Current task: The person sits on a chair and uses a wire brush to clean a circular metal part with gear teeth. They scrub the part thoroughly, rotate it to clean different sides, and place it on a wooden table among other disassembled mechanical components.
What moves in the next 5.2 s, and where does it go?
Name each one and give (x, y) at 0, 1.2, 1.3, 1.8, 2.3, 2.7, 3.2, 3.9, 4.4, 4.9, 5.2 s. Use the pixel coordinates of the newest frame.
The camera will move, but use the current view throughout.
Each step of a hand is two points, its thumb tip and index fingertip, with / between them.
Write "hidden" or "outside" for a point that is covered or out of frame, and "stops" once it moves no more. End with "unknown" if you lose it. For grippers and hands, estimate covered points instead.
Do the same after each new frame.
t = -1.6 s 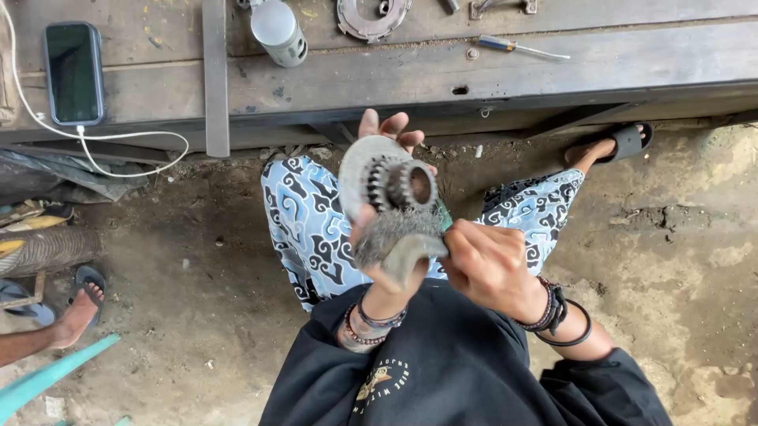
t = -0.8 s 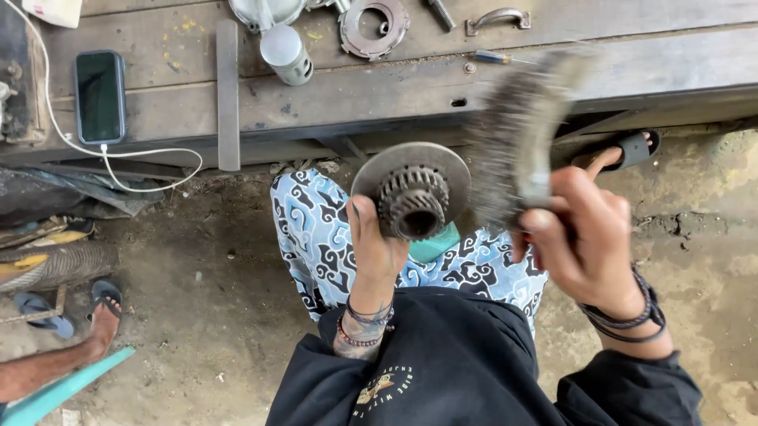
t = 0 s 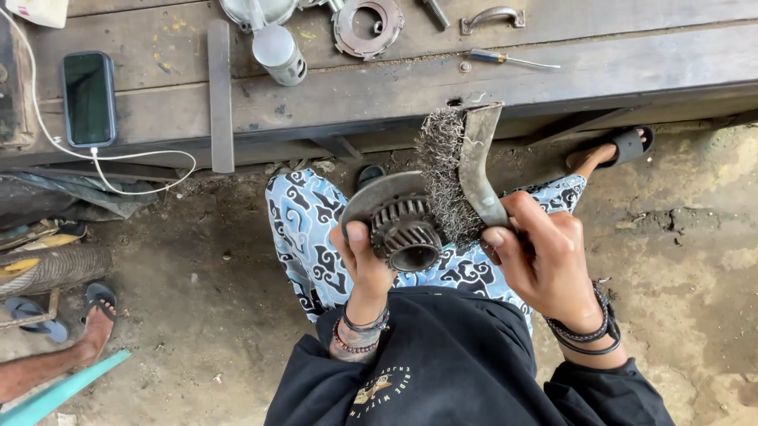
round metal gear disc: (399, 220) (395, 204) (381, 179) (416, 178) (413, 167) (449, 205) (441, 205) (396, 198) (421, 200) (419, 193) (403, 201)
wire brush with red handle: (469, 180) (475, 180) (469, 205) (518, 146) (476, 154) (519, 169) (483, 208) (706, 102) (464, 206) (463, 178) (578, 131)
left hand: (364, 203)/(390, 212) (338, 199)/(390, 176) (318, 200)/(336, 190) (338, 202)/(385, 106) (384, 199)/(374, 114) (370, 236)/(454, 129) (358, 221)/(480, 175) (352, 200)/(414, 136) (410, 195)/(416, 152) (461, 240)/(403, 131) (419, 255)/(380, 139)
right hand: (494, 224)/(492, 230) (495, 224)/(499, 214) (485, 236)/(488, 237) (511, 185)/(490, 186) (483, 181)/(465, 198) (528, 190)/(543, 179) (551, 160)/(543, 181) (687, 140)/(696, 149) (473, 248)/(473, 257) (479, 223)/(487, 221) (563, 182)/(561, 201)

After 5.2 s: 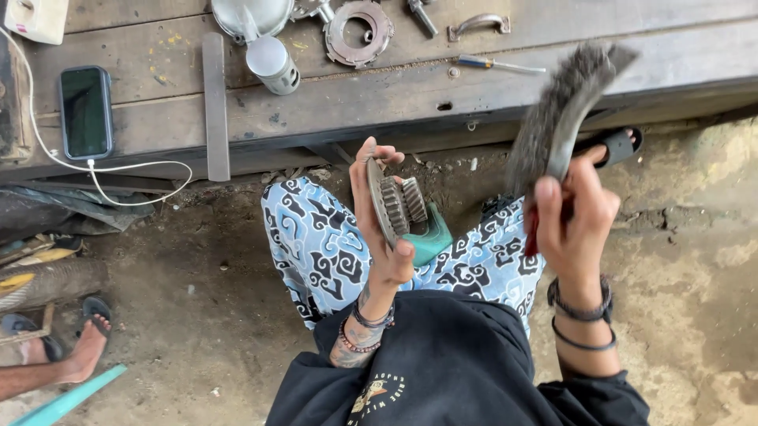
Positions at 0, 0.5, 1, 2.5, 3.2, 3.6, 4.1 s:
round metal gear disc: (394, 204) (393, 221) (357, 237) (390, 271) (335, 276) (301, 270) (243, 290)
wire brush with red handle: (560, 133) (486, 184) (481, 191) (460, 269) (509, 248) (478, 246) (340, 287)
left hand: (410, 255)/(370, 144) (423, 282)/(369, 158) (295, 238)/(369, 173) (368, 227)/(379, 244) (309, 236)/(322, 252) (277, 225)/(288, 241) (228, 243)/(226, 265)
right hand: (548, 182)/(548, 201) (495, 220)/(490, 227) (478, 217)/(470, 212) (465, 324)/(475, 311) (478, 302)/(468, 304) (446, 299)/(445, 305) (349, 341)/(364, 333)

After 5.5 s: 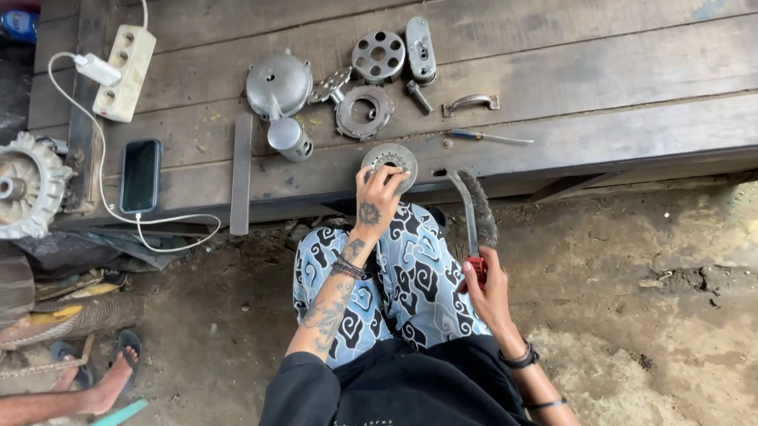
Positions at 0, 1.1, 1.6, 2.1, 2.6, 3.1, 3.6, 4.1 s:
round metal gear disc: (390, 167) (409, 164) (403, 163) (404, 157) (404, 157) (402, 160) (413, 155) (398, 155)
wire brush with red handle: (474, 217) (418, 145) (407, 139) (406, 128) (421, 118) (404, 124) (402, 143) (375, 125)
left hand: (399, 183)/(406, 175) (398, 164)/(387, 157) (395, 138)/(394, 148) (394, 133)/(394, 137) (393, 135)/(392, 136) (390, 139)/(389, 140) (406, 142)/(397, 115) (374, 135)/(375, 112)
right hand: (467, 264)/(472, 251) (435, 193)/(431, 159) (423, 188)/(413, 159) (425, 174)/(416, 145) (436, 161)/(432, 132) (419, 171)/(412, 142) (404, 170)/(421, 140) (421, 137)/(420, 148)

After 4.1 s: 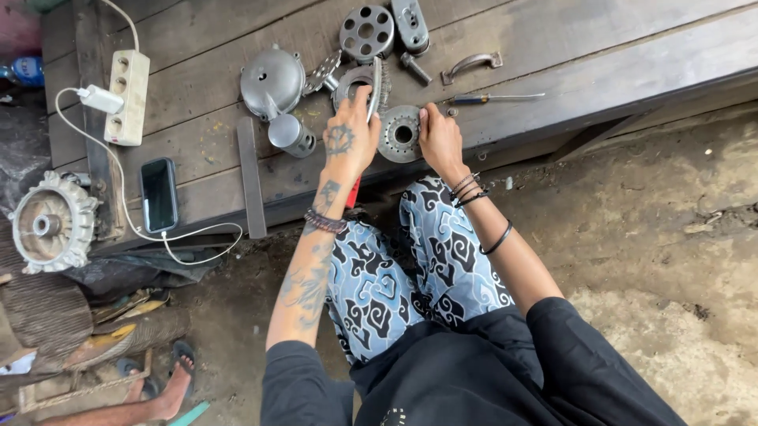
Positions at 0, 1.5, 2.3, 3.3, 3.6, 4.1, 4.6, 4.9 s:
wire brush with red handle: (373, 106) (387, 99) (375, 90) (374, 98) (385, 109) (378, 97) (383, 89) (384, 97)
left hand: (373, 117)/(371, 92) (390, 112)/(381, 105) (382, 107)/(372, 103) (376, 110)/(368, 108) (388, 127)/(382, 122) (383, 110)/(375, 108) (384, 100)/(377, 98) (386, 112)/(379, 110)
right hand: (423, 110)/(424, 123) (413, 119)/(419, 116) stops

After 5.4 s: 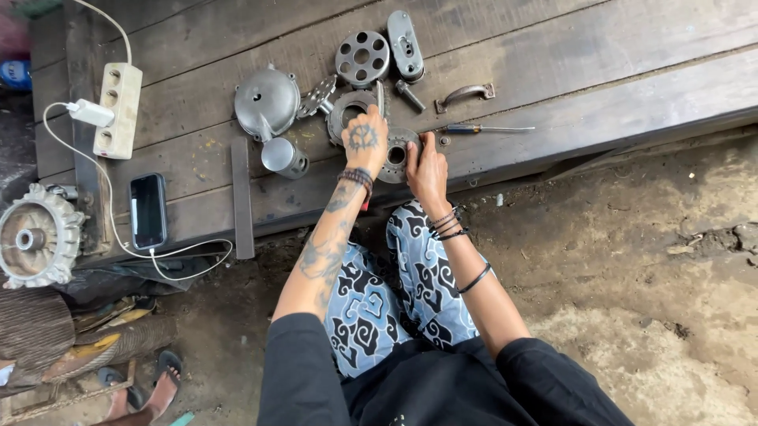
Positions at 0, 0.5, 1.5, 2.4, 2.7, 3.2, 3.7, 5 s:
round metal gear disc: (397, 156) (395, 158) (399, 159) (396, 153) (396, 153) (396, 153) (419, 149) (348, 329)
wire brush with red handle: (380, 109) (377, 111) (378, 139) (355, 198) (386, 174) (445, 161) (484, 171) (357, 290)
left hand: (383, 120)/(374, 119) (379, 125)/(369, 120) (382, 153)/(373, 152) (353, 186)/(354, 191) (396, 190)/(396, 171) (431, 176)/(433, 169) (441, 177)/(409, 118) (326, 348)/(335, 301)
right hand: (411, 143)/(417, 140) (411, 144)/(418, 140) (414, 146)/(420, 144) (427, 147)/(437, 135) (380, 191)/(391, 180) (442, 185)/(448, 158) (488, 174)/(485, 163) (389, 334)/(367, 289)

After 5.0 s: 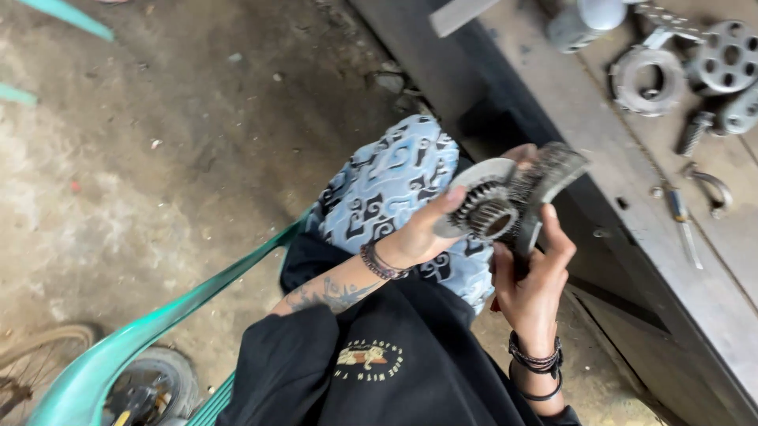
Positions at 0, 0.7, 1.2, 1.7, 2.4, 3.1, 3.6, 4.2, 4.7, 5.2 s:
round metal gear disc: (481, 204) (248, 281) (192, 334) (193, 334) (168, 368) (173, 364) (174, 380) (200, 377) (179, 362) (157, 416)
wire brush with red handle: (542, 195) (377, 238) (344, 272) (340, 290) (342, 285) (259, 347) (310, 315) (285, 344) (306, 308) (305, 355)
left hand: (459, 192)/(501, 173) (166, 305)/(282, 199) (110, 375)/(226, 247) (124, 373)/(208, 250) (108, 416)/(187, 292) (97, 382)/(185, 285) (94, 420)/(212, 303) (118, 414)/(244, 295) (108, 397)/(199, 289) outside/(222, 338)
right hand: (500, 248)/(558, 208) (353, 299)/(387, 269) (327, 326)/(344, 309) (309, 348)/(344, 325) (325, 344)/(338, 332) (239, 417)/(287, 338) (288, 373)/(333, 321) (263, 391)/(314, 343) (286, 360)/(316, 328) (289, 398)/(336, 351)

